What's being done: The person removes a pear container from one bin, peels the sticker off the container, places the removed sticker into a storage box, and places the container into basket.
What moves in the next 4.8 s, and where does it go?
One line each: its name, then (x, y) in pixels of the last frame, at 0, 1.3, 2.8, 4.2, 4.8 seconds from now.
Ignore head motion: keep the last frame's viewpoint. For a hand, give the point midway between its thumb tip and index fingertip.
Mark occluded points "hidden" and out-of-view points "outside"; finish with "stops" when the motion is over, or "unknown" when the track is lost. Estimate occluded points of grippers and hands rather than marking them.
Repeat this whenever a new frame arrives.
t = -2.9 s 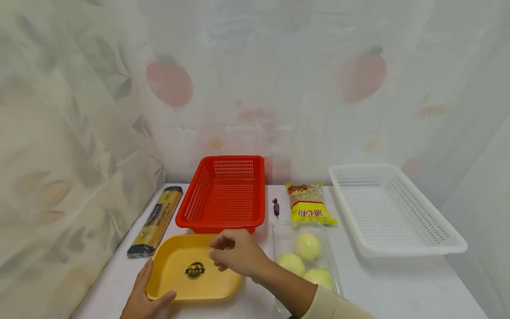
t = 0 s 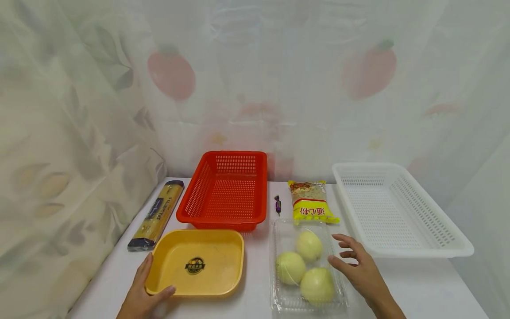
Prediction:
left hand: (154, 270) (153, 271) (153, 259) (180, 254) (204, 255)
right hand: (325, 245) (315, 252) stops

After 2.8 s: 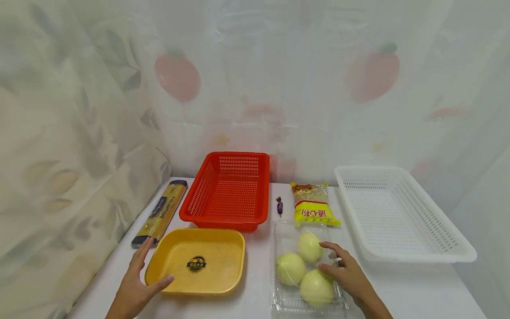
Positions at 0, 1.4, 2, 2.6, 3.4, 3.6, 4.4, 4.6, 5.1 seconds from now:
left hand: (155, 256) (182, 252) (204, 254) (234, 262) (252, 266) (256, 265) (270, 259) (272, 257) (279, 254)

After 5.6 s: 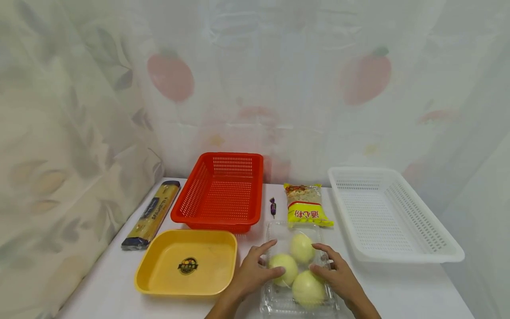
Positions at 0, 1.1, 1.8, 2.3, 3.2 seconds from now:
clear plastic container of pears: (299, 269) (299, 267) (295, 252) (284, 231) hidden
left hand: (276, 256) (278, 255) (273, 238) (261, 219) unknown
right hand: (306, 256) (307, 255) (304, 240) (293, 220) unknown

